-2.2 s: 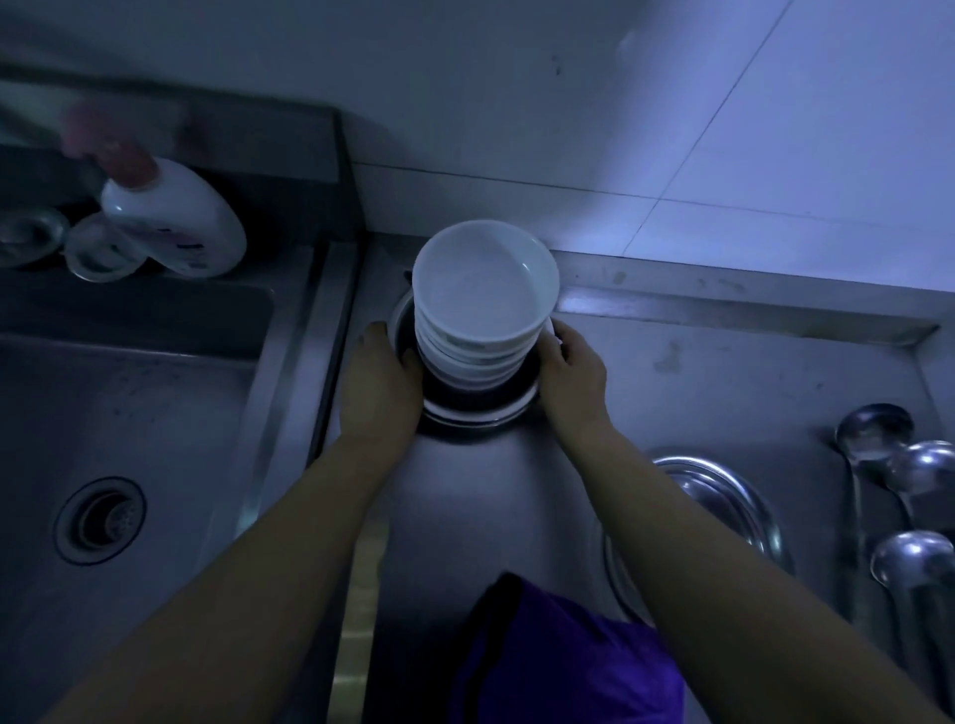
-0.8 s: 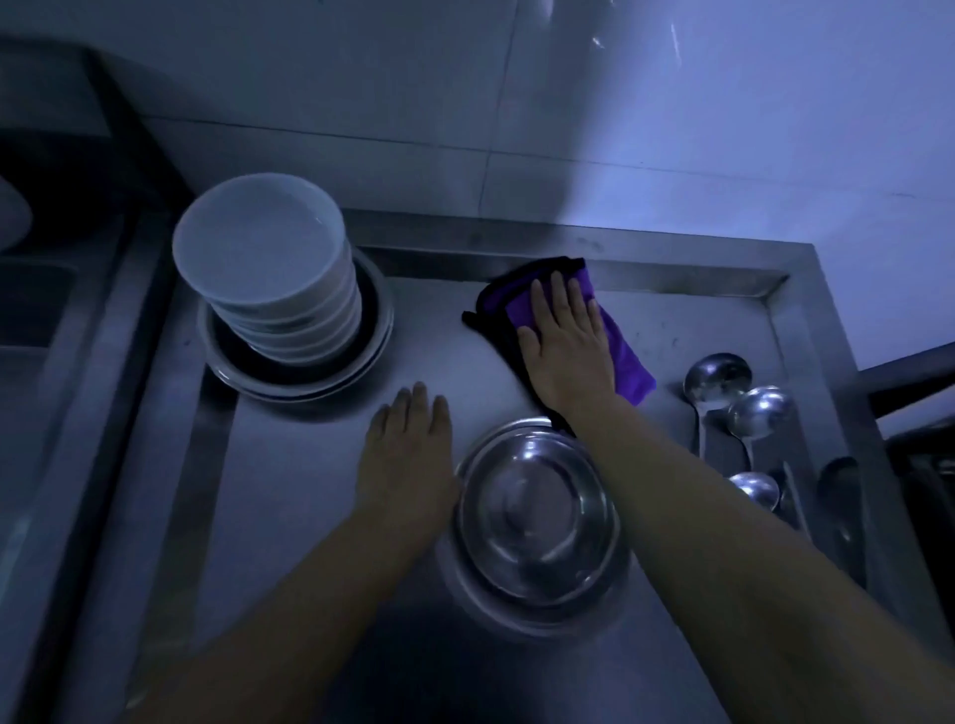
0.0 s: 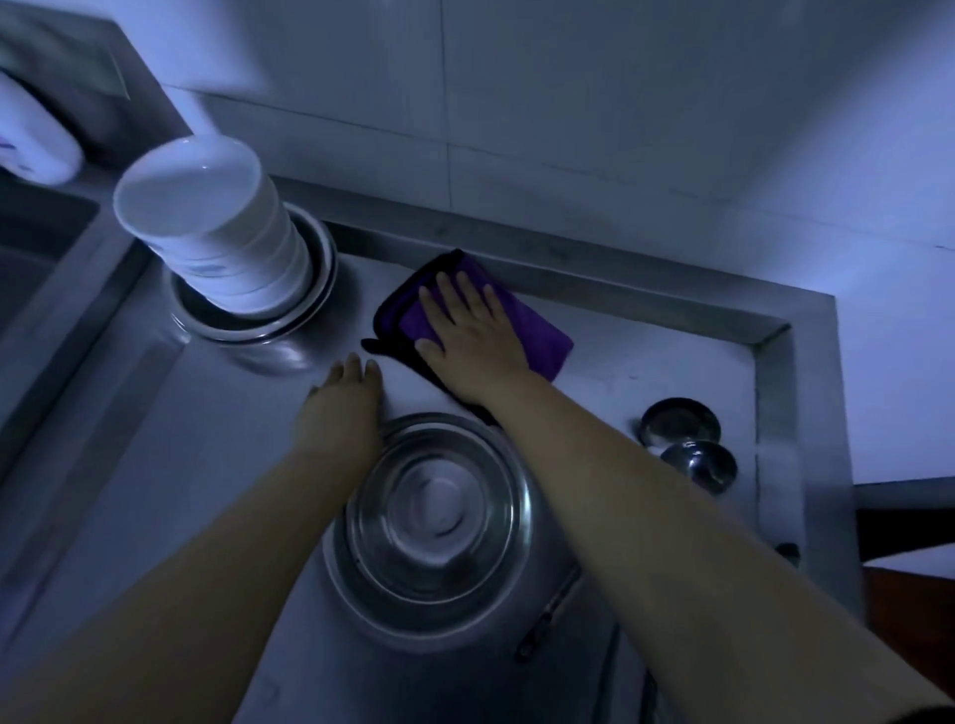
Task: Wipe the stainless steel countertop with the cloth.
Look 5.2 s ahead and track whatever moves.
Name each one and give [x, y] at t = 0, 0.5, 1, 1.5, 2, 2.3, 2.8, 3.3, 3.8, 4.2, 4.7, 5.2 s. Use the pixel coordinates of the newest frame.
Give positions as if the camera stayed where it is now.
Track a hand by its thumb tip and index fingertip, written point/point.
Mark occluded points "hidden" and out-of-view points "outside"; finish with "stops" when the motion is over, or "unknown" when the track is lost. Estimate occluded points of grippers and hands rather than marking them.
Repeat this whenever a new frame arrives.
purple cloth: [470, 331] [624, 353] [522, 378] [479, 441] [451, 521] [461, 539] [473, 489] [407, 534] [402, 521] [408, 502] [398, 544] [498, 410]
left hand: [374, 419]/[368, 359] [371, 421]/[368, 368] [386, 432]/[370, 364] [273, 608]/[307, 575] [360, 591]/[367, 547] [361, 590]/[374, 544] [364, 592]/[375, 553] [334, 640]/[335, 567] [354, 607]/[361, 537] [356, 602]/[371, 540] [357, 601]/[369, 535] [355, 606]/[368, 531]
right hand: [422, 339]/[428, 288] [586, 360]/[594, 308] [456, 407]/[471, 342] [490, 462]/[462, 418] [394, 511]/[391, 476] [424, 565]/[418, 550] [440, 518]/[424, 483] [408, 536]/[384, 508] [383, 521]/[373, 494] [398, 498]/[389, 474] [399, 548]/[387, 538] [499, 402]/[495, 408]

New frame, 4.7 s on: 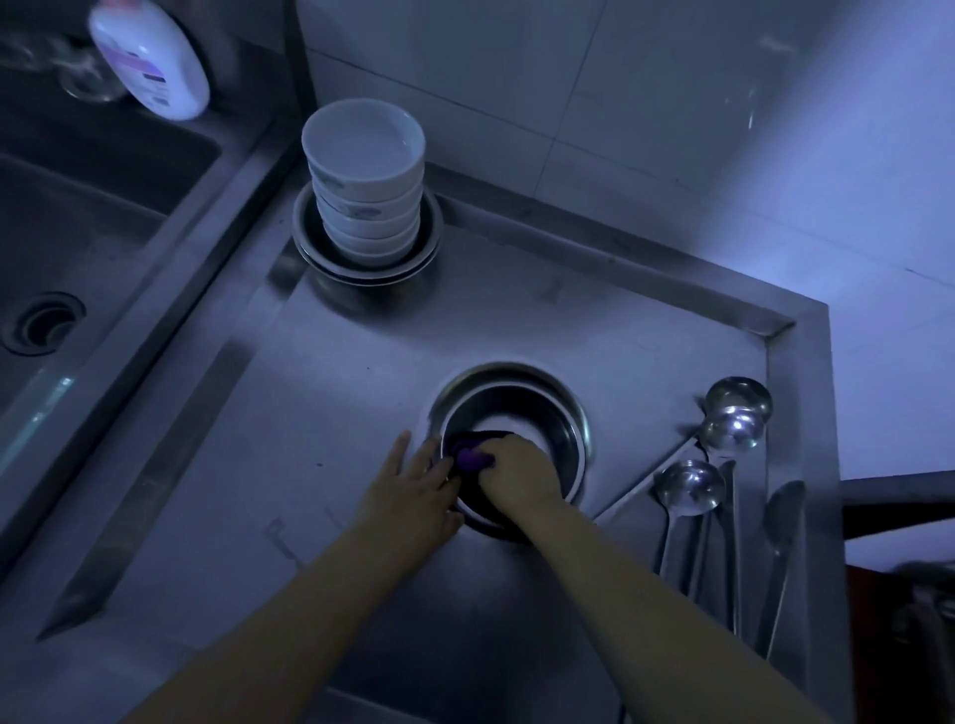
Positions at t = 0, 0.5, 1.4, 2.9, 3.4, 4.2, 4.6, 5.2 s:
purple cloth: [485, 466] [593, 354] [306, 378] [506, 630] outside outside outside outside
bunch of steel ladles and tongs: [709, 508] [709, 508] [709, 508] [709, 508] [709, 508] [704, 528] [715, 508] [725, 499]
left hand: [463, 502]/[465, 455] [466, 503]/[468, 449] [198, 506]/[181, 469] [355, 616]/[346, 561] [475, 714]/[451, 654] [740, 680]/[691, 639] [707, 611]/[689, 588] [719, 488]/[650, 419]
right hand: [488, 468]/[474, 461] [600, 346]/[594, 351] [259, 387]/[268, 329] [484, 654]/[491, 572] outside/[474, 716] outside outside outside

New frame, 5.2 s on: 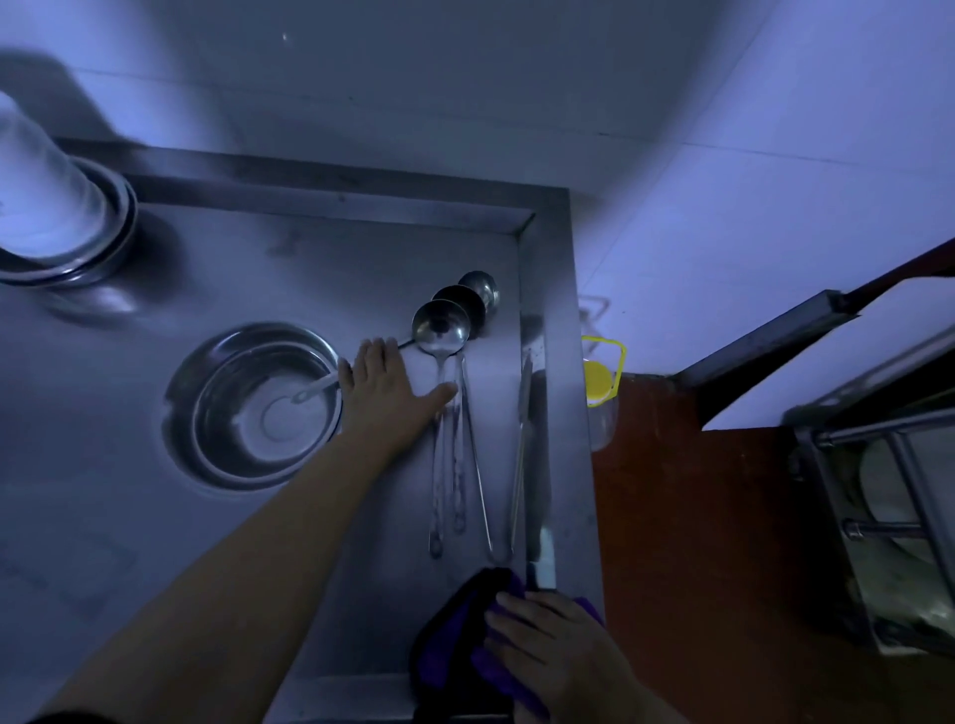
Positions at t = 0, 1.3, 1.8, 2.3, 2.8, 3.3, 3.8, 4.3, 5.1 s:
purple cloth: [485, 645] [451, 561] [431, 321] [382, 445] [314, 250] [479, 250] [513, 367] [512, 551] [421, 273]
bunch of steel ladles and tongs: [467, 391] [399, 383] [238, 382] [184, 388] [239, 357] [351, 341] [356, 380] [355, 399] [227, 425]
left hand: [448, 382]/[385, 337] [368, 407]/[364, 402] [219, 395]/[208, 389] [170, 400]/[156, 401] [228, 372]/[221, 368] [340, 348]/[338, 353] [348, 389]/[341, 392] [344, 415]/[333, 409] [221, 446]/[210, 438]
right hand: [515, 629]/[498, 677] [428, 619]/[428, 531] [404, 327]/[418, 277] [351, 476]/[351, 408] [286, 261]/[283, 217] [460, 262]/[458, 217] [501, 380]/[501, 332] [501, 598]/[502, 519] [385, 291]/[389, 241]

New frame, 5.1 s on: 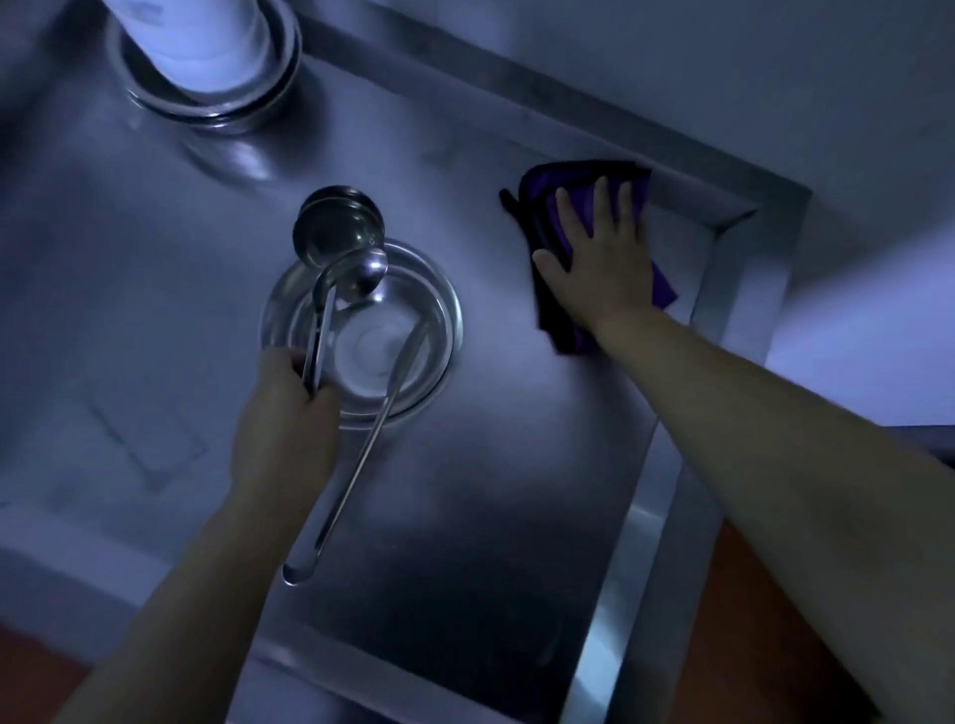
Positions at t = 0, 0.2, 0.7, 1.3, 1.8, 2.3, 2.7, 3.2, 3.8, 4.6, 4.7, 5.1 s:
purple cloth: [589, 246] [525, 334] [465, 600] [616, 541] outside [154, 602] outside [205, 489] [26, 409] [236, 199] [273, 187] [419, 148]
bunch of steel ladles and tongs: [331, 358] [294, 355] [313, 362] [304, 449] [54, 646] outside outside outside outside outside outside [10, 203]
left hand: [319, 381]/[311, 370] [283, 375]/[275, 367] [297, 380]/[286, 367] [279, 470]/[270, 456] [35, 662]/[16, 649] outside outside outside outside outside outside [12, 222]/outside
right hand: [540, 254]/[565, 193] [474, 351]/[496, 286] [442, 643]/[435, 557] [580, 553]/[623, 492] outside/[505, 718] [79, 620]/[167, 556] outside [176, 477]/[243, 439] outside/[18, 363] [187, 199]/[238, 158] [228, 189]/[269, 141] [383, 155]/[424, 105]

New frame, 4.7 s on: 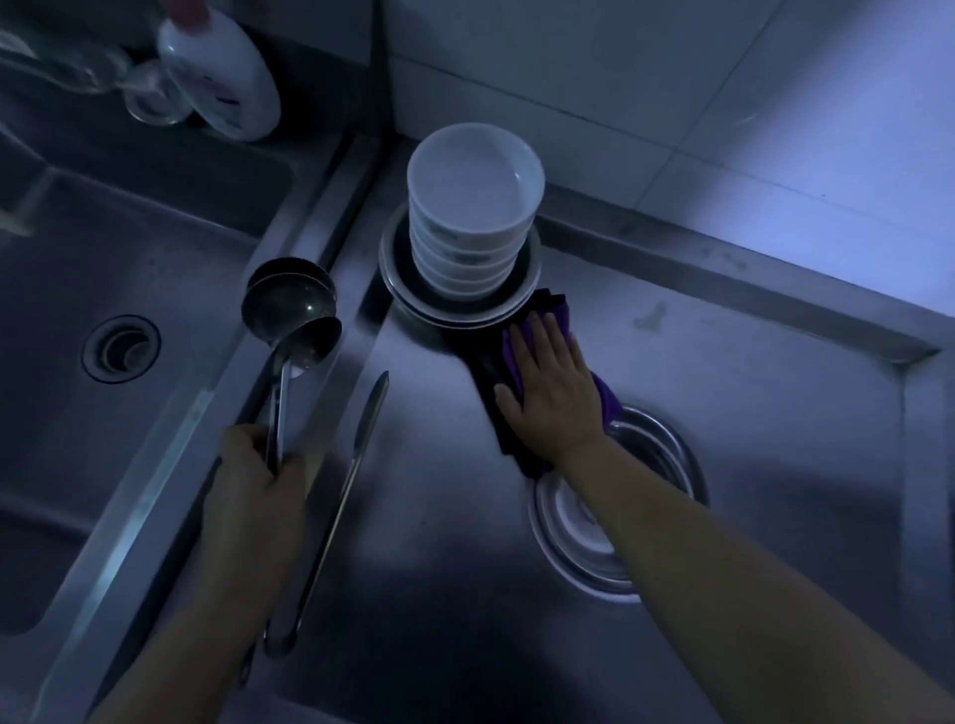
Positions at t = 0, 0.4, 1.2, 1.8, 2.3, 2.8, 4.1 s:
purple cloth: [534, 376] [648, 326] [767, 614] [478, 591] [341, 444] [370, 710] outside
bunch of steel ladles and tongs: [294, 433] [360, 442] [404, 521] [172, 575] [77, 635] [188, 634] [388, 503]
left hand: [293, 450]/[283, 445] [363, 458]/[359, 455] [395, 549]/[393, 539] [140, 622]/[130, 611] [24, 694]/[2, 687] [130, 694]/[118, 690] [365, 542]/[341, 522]
right hand: [499, 384]/[518, 331] [615, 332]/[647, 288] [729, 595]/[787, 570] [421, 596]/[483, 554] [323, 454]/[323, 383] outside/[324, 674] outside/[542, 717]

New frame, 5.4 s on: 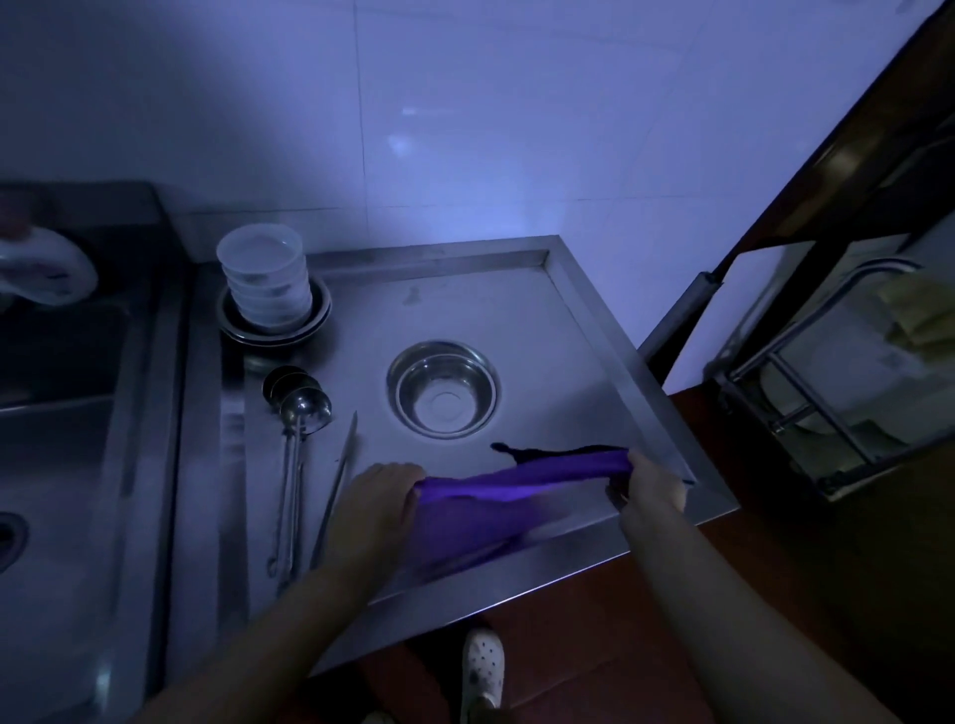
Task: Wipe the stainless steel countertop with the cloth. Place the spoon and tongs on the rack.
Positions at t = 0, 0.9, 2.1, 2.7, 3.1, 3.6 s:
purple cloth: [500, 505] [616, 408] [635, 471] stops
left hand: [413, 491]/[421, 490] [650, 344]/[683, 346] [661, 495]/[661, 482] [565, 435]/[577, 426] [304, 512]/[298, 496] [238, 516]/[244, 499]
right hand: [623, 454]/[621, 461] [700, 345]/[708, 339] [728, 480]/[717, 476] [620, 418]/[607, 418] [420, 472]/[408, 473] [312, 506]/[325, 518]

